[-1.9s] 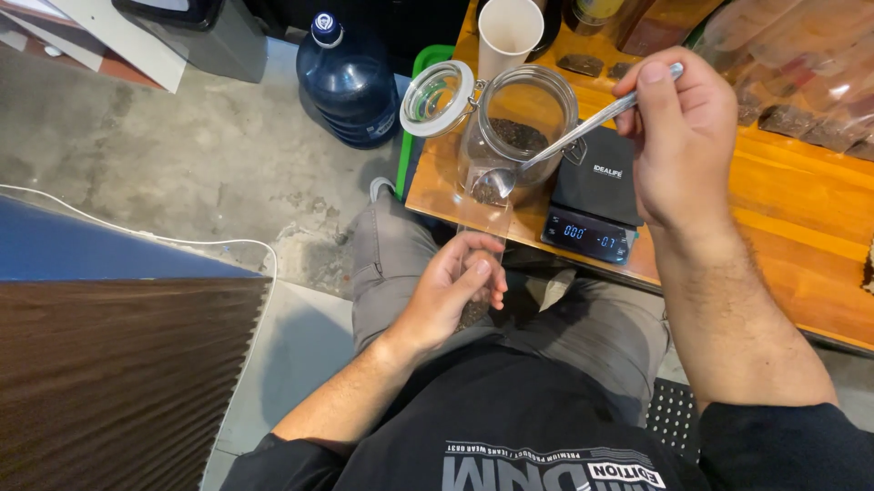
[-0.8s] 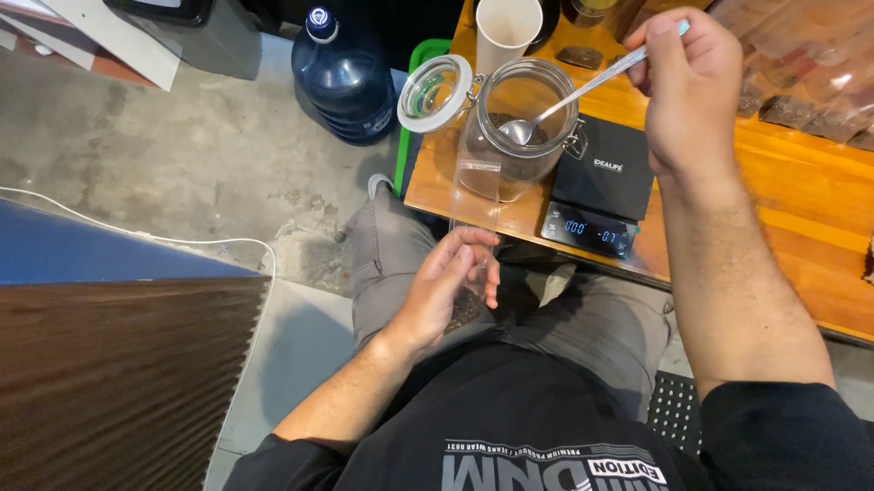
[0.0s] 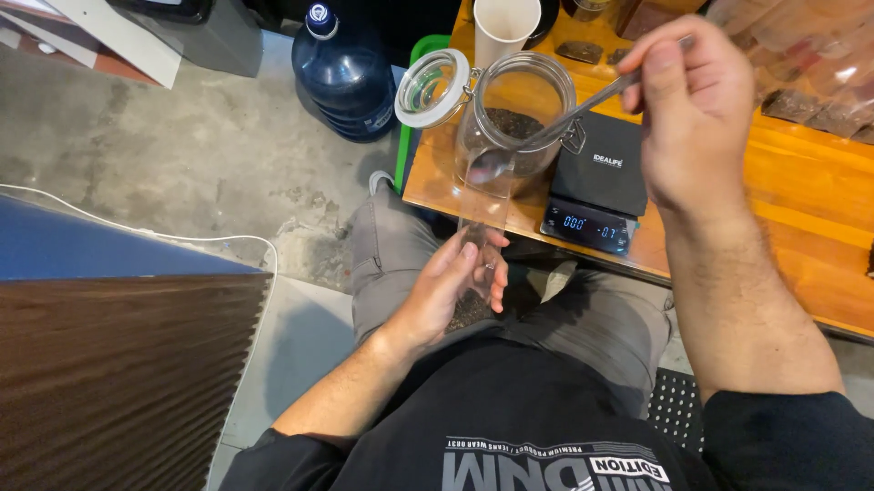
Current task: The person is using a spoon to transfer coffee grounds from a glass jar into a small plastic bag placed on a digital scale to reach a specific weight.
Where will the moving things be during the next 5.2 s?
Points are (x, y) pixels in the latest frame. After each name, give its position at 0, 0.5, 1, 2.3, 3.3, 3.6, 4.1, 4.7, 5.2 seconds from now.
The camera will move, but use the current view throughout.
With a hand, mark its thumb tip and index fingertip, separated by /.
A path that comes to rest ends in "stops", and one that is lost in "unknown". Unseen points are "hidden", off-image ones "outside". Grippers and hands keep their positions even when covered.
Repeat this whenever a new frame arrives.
long metal spoon: (580, 109) (521, 95) stops
small clear plastic bag: (478, 248) (475, 249) (612, 227) (671, 136) (652, 154) (652, 154) (652, 154) (667, 140) (760, 173)
left hand: (476, 248)/(506, 247) (465, 246)/(513, 254) (594, 293)/(607, 257) (479, 257)/(480, 249) (477, 254)/(487, 249) (484, 249)/(488, 251) (489, 249)/(481, 260) (483, 248)/(485, 246) (483, 249)/(485, 247)
right hand: (663, 32)/(642, 59) (649, 117)/(659, 96) (645, 226)/(640, 227) (686, 131)/(693, 128) (765, 177)/(781, 170) (764, 177)/(779, 170) (759, 189)/(777, 180) (698, 162)/(695, 147) (788, 172)/(854, 155)

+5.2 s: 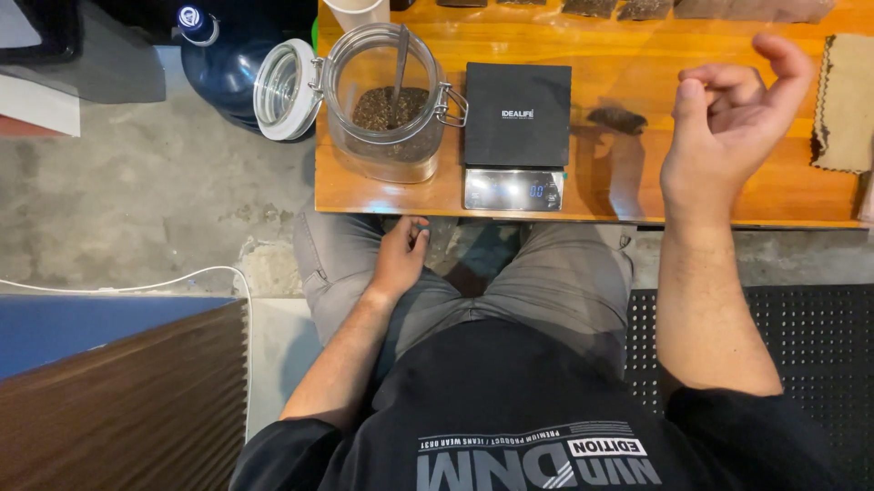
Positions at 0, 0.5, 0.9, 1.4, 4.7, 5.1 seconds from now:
small clear plastic bag: (669, 89) (720, 98) (712, 105) (702, 110) outside outside
right hand: (693, 84)/(752, 51) (751, 109)/(786, 95) (735, 101)/(737, 99) (736, 101)/(736, 97) outside (826, 123)/(853, 90)

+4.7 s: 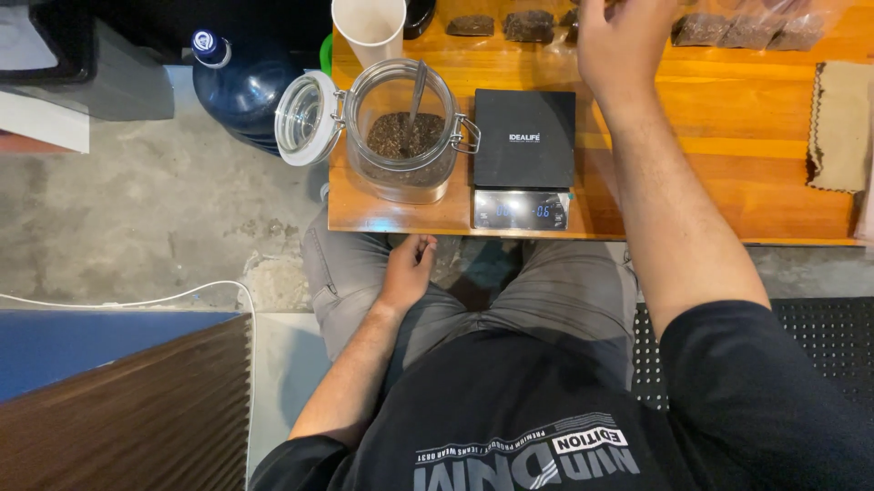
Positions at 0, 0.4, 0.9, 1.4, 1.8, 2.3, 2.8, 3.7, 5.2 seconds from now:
small clear plastic bag: (535, 19) outside stops
small clear plastic bag: hidden hidden hidden outside (509, 229) (453, 265) (435, 265) (440, 282) (449, 280)
left hand: (432, 244)/(433, 250) (430, 245)/(431, 241) (435, 244)/(431, 257) (440, 251)/(436, 262) (487, 320)/(518, 251) (456, 248)/(454, 248) (440, 252)/(439, 251) (446, 291)/(447, 243) (456, 298)/(463, 255)
right hand: outside/(607, 28) (823, 144)/(848, 114) outside outside (577, 272)/(565, 265) (502, 290)/(490, 281) (478, 287)/(469, 271) (441, 311)/(443, 307) (469, 292)/(450, 280)

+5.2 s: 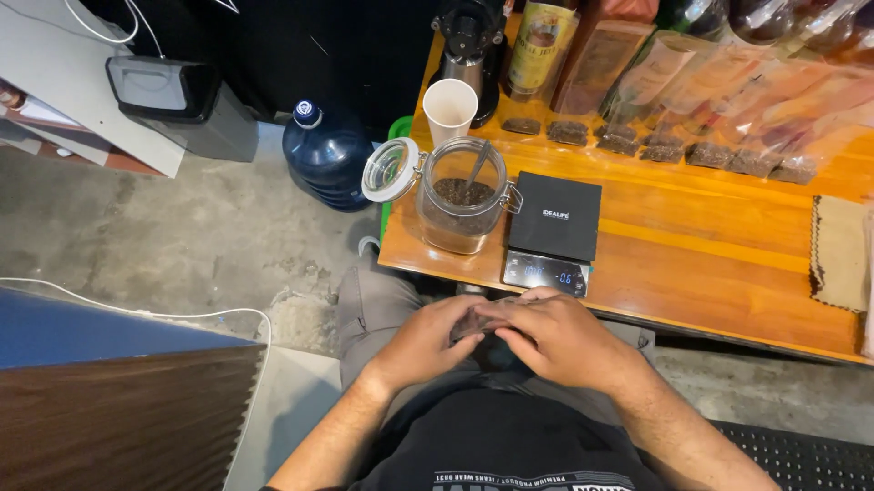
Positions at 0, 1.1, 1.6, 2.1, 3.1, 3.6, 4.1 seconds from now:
long metal spoon: (477, 166) (477, 166) (474, 171) (481, 168) (496, 161) (519, 145) (542, 125)
small clear plastic bag: (478, 319) (452, 298) (442, 296) (427, 292) (428, 296) (435, 299) (447, 295)
left hand: (481, 339)/(492, 302) (466, 330)/(468, 294) (465, 327)/(462, 307) (451, 320)/(451, 300) (451, 325)/(454, 301) (449, 311)/(460, 288) (448, 292)/(475, 276)
right hand: (495, 329)/(481, 315) (548, 196)/(545, 183) (486, 150)/(492, 140) (449, 182)/(453, 192) (513, 119)/(500, 140) (565, 102)/(548, 116) (603, 76)/(590, 87)

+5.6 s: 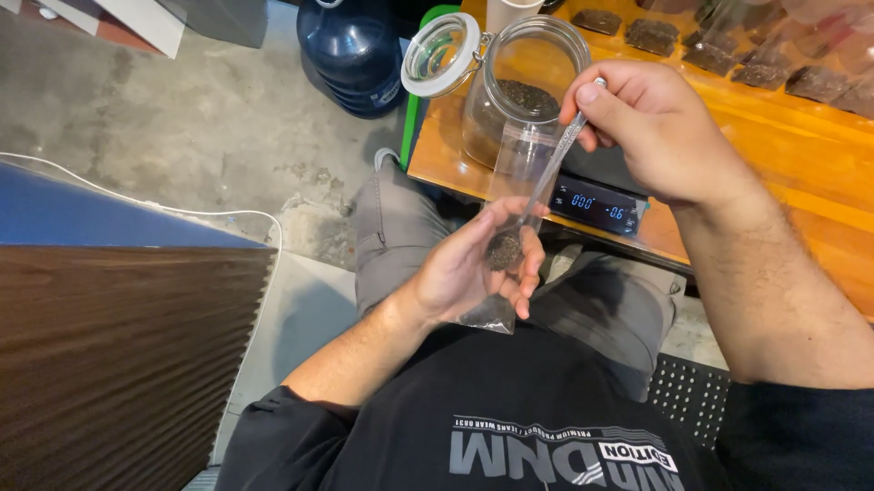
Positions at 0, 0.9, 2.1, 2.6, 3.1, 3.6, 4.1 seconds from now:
long metal spoon: (550, 168) (541, 205) (534, 227) (537, 220) (539, 219) (548, 203) (551, 199)
left hand: (495, 213)/(544, 215) (506, 219)/(555, 225) stops
right hand: (575, 91)/(565, 122) (568, 133)/(580, 150) (545, 159)/(557, 182) (553, 145)/(556, 163) (558, 136)/(570, 161) (572, 118)/(567, 133) (572, 115)/(581, 138)

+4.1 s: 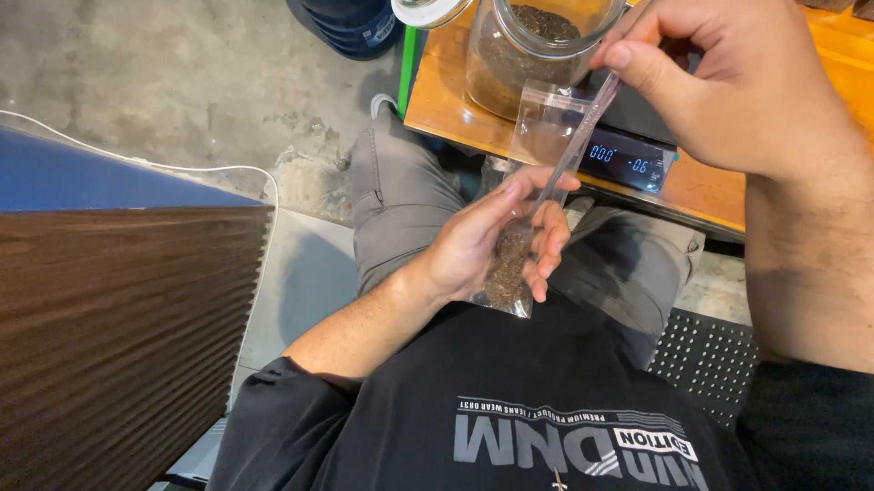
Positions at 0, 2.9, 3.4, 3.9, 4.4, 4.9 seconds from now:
long metal spoon: (571, 151) hidden hidden (667, 42) (609, 119) (595, 137)
small clear plastic bag: (531, 203) (511, 208) (514, 210) (515, 213) (528, 211) (530, 214)
left hand: (520, 181)/(574, 187) (495, 185)/(554, 184) (499, 188)/(558, 187) (506, 191)/(560, 194) (515, 190)/(567, 195) (520, 192)/(571, 199)

